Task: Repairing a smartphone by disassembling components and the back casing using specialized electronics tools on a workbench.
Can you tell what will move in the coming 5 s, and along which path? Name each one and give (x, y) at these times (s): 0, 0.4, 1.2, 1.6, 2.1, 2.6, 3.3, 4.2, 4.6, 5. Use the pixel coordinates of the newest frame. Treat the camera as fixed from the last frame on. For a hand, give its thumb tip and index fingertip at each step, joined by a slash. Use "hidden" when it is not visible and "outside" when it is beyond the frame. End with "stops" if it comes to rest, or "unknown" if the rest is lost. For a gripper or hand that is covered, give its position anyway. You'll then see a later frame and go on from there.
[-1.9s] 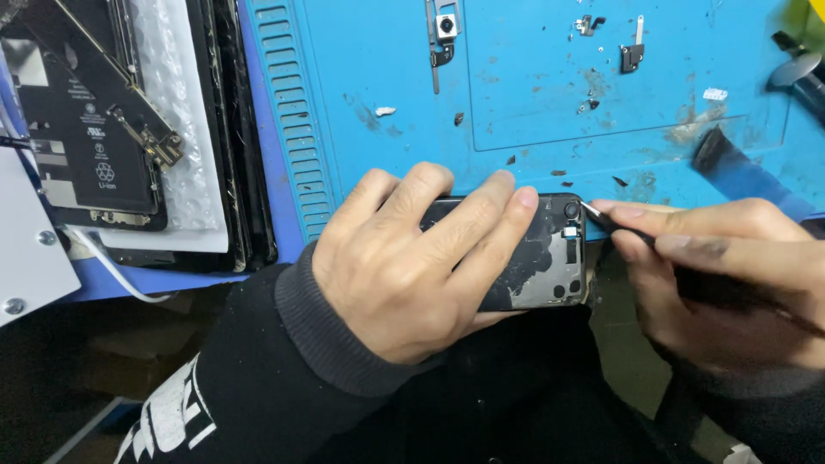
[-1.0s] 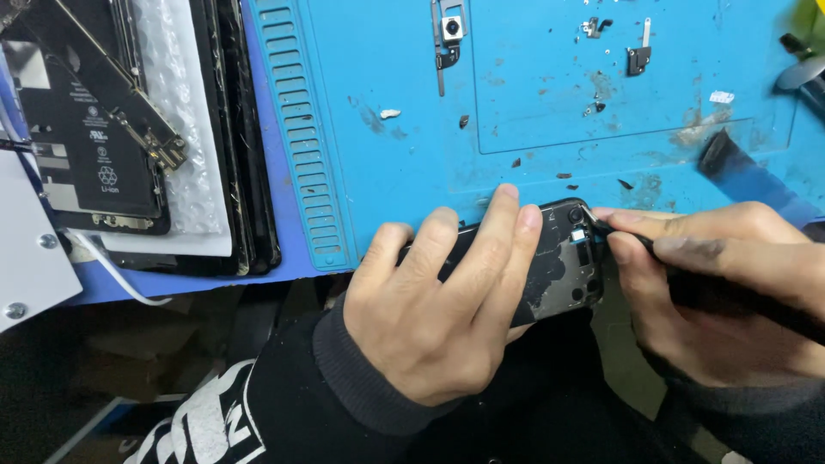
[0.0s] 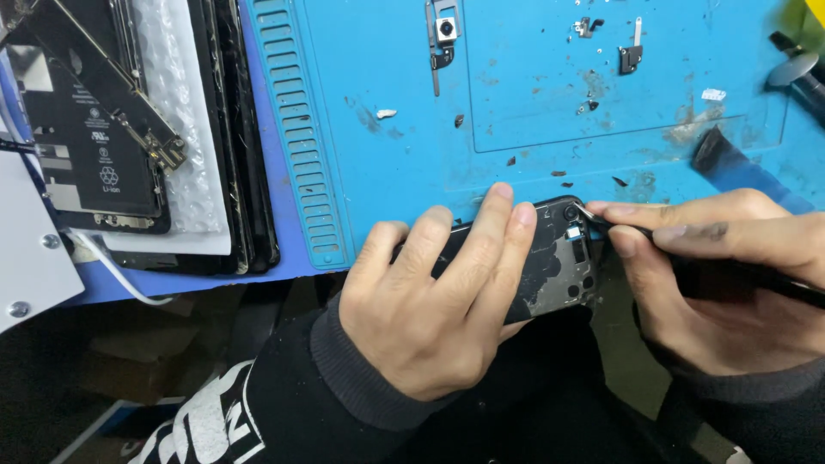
black smartphone with cracked back: (487, 267) (485, 269) (474, 255) (463, 250) (441, 242) (432, 237) (431, 245) stops
black curved tweezers: (715, 267) (732, 244) (746, 232) (732, 229) (725, 238) (713, 247) (684, 258) (681, 263) (688, 272) (687, 272)
left hand: (531, 304)/(522, 203) (498, 276)/(532, 206) (490, 278)/(521, 220) (521, 299)/(544, 247) (470, 300)/(504, 248) (478, 280)/(504, 232) (479, 280)/(518, 227) (483, 279)/(514, 231) stops
right hand: (628, 220)/(653, 230) (667, 221)/(729, 222) (692, 212)/(757, 211) (668, 213)/(729, 210) (678, 219)/(701, 206) (657, 244)/(644, 220) (638, 239)/(632, 244) (626, 235)/(618, 239) (658, 277)/(614, 250) (629, 273)/(596, 245)

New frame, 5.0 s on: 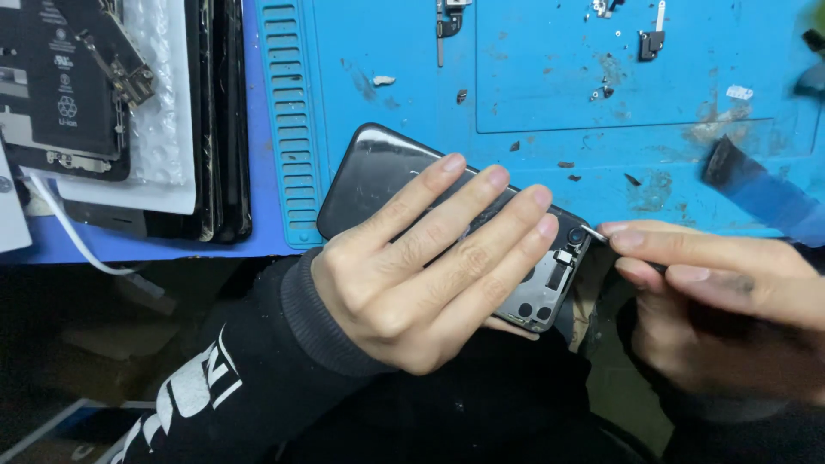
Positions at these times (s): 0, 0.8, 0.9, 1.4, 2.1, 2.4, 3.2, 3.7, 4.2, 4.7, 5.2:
black smartphone with cracked back: (452, 228) (457, 223) (456, 221) (460, 218) (461, 220) (458, 212) (449, 203) (450, 206) stops
black curved tweezers: (709, 284) (704, 248) (701, 256) (703, 276) (710, 284) (712, 261) (694, 252) (694, 257) (692, 253) (698, 249) (699, 267)
left hand: (507, 259)/(541, 209) (504, 241)/(545, 199) (504, 241)/(543, 197) (505, 242)/(546, 196) (518, 252)/(555, 203) (510, 237)/(550, 197) (518, 229)/(544, 183) (520, 229)/(542, 185) (519, 231)/(543, 186) (520, 237)/(546, 184) (520, 243)/(550, 192)
right hand: (647, 281)/(614, 250) (650, 232)/(635, 237) (648, 235)/(635, 239) (689, 271)/(647, 251) (695, 273)/(647, 247) (646, 224)/(654, 223) (639, 226)/(680, 241) (638, 222)/(646, 240) (649, 223)/(649, 247) (642, 216)/(647, 240) (633, 226)/(629, 242)

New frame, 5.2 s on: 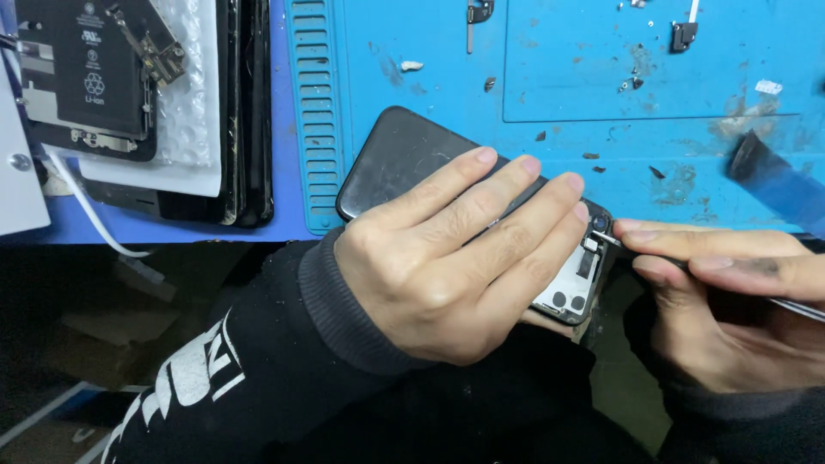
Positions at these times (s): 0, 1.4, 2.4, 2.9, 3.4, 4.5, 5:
black smartphone with cracked back: (473, 215) (476, 215) (470, 207) (476, 206) (477, 206) (496, 206) (493, 207)
black curved tweezers: (722, 281) (727, 274) (708, 322) (708, 305) (670, 357) (720, 316) (705, 353)
left hand: (542, 252)/(573, 201) (523, 232)/(558, 192) (525, 242)/(541, 197) (532, 235)/(547, 196) (530, 237)/(546, 198) (543, 242)/(563, 201) (546, 245)/(563, 199)
right hand: (652, 237)/(647, 254) (673, 240)/(713, 248) (695, 297)/(649, 249) (653, 272)/(697, 272) (619, 269)/(623, 277) (643, 266)/(708, 282) (639, 273)/(678, 270)

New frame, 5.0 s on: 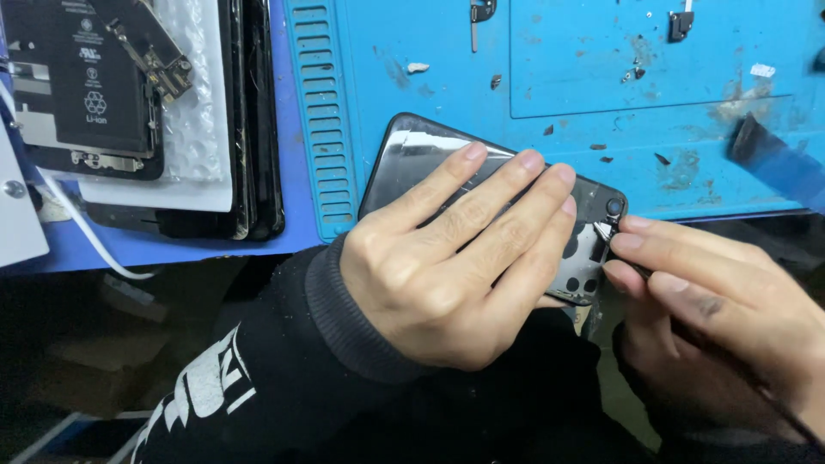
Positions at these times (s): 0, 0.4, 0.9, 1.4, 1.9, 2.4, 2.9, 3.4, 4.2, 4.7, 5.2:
black curved tweezers: (703, 343) (670, 336) (675, 347) (670, 350) (687, 346) (706, 319) (698, 328) (697, 332) (653, 327) (674, 336) (683, 336)
left hand: (543, 246)/(556, 200) (571, 273)/(562, 201) (550, 240)/(570, 188) (561, 255)/(573, 181) (567, 268)/(589, 179) (545, 276)/(566, 175) (547, 273)/(575, 176) (547, 280)/(574, 176) (534, 281)/(586, 185) (522, 277)/(578, 193) (532, 287)/(574, 195)
right hand: (632, 269)/(670, 263) (613, 277)/(655, 279) (595, 283)/(658, 284) (589, 280)/(647, 285) (589, 262)/(667, 282) (608, 251)/(693, 263) (607, 259)/(700, 275) (611, 268)/(701, 286) (629, 277)/(658, 285) (628, 275)/(673, 287) (620, 272)/(678, 278)

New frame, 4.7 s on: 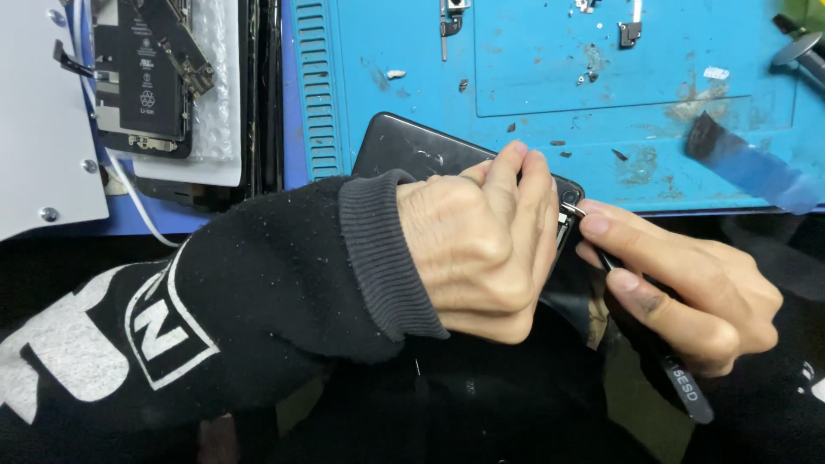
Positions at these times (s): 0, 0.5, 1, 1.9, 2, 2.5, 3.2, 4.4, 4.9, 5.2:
black smartphone with cracked back: (464, 197) (463, 197) (460, 199) (459, 196) (461, 195) (461, 197) (441, 204) (433, 197) stops
black curved tweezers: (643, 316) (650, 316) (612, 311) (611, 311) (617, 311) (645, 313) (641, 321) (708, 306) (694, 245) (670, 245)
left hand: (500, 257)/(549, 175) (509, 267)/(545, 176) (501, 264)/(538, 178) (504, 274)/(541, 176) (502, 268)/(542, 176) (508, 244)/(542, 172) (486, 277)/(503, 202) (464, 244)/(492, 183) (458, 250)/(493, 194) (457, 246)/(493, 188)
right hand: (605, 260)/(639, 266) (597, 256)/(643, 257) (606, 263)/(616, 269) (602, 256)/(624, 273) (595, 256)/(627, 271) (580, 250)/(644, 268) (608, 288)/(643, 268) (736, 303)/(681, 262) (657, 240)/(657, 233) (644, 220)/(647, 225)

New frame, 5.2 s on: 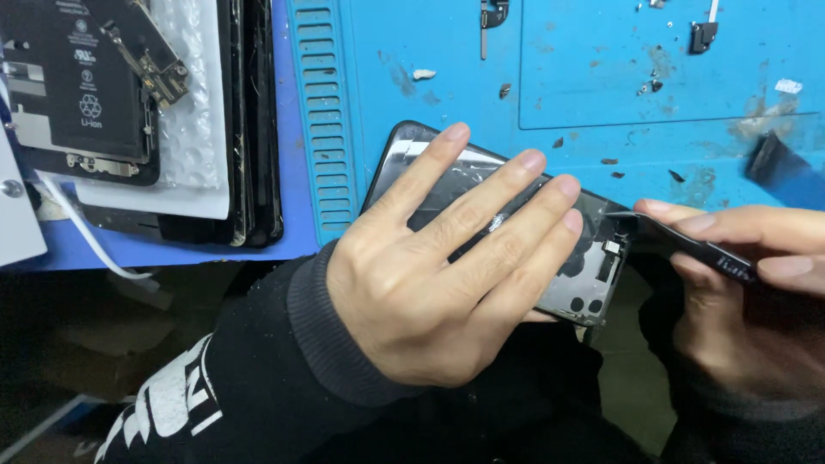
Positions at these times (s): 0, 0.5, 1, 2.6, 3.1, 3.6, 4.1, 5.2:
black smartphone with cracked back: (494, 223) (497, 224) (498, 227) (533, 243) (552, 267) (556, 247) (555, 245) (541, 231)
black curved tweezers: (728, 264) (718, 275) (717, 282) hidden hidden hidden hidden hidden
left hand: (522, 279)/(567, 214) (528, 290)/(566, 217) (534, 259)/(530, 249) (506, 312)/(576, 208) (531, 325)/(596, 224) (555, 316)/(585, 204) (557, 323)/(588, 204) (553, 310)/(573, 193)
right hand: (700, 237)/(700, 241) (672, 241)/(658, 241) (669, 248)/(656, 262) unknown

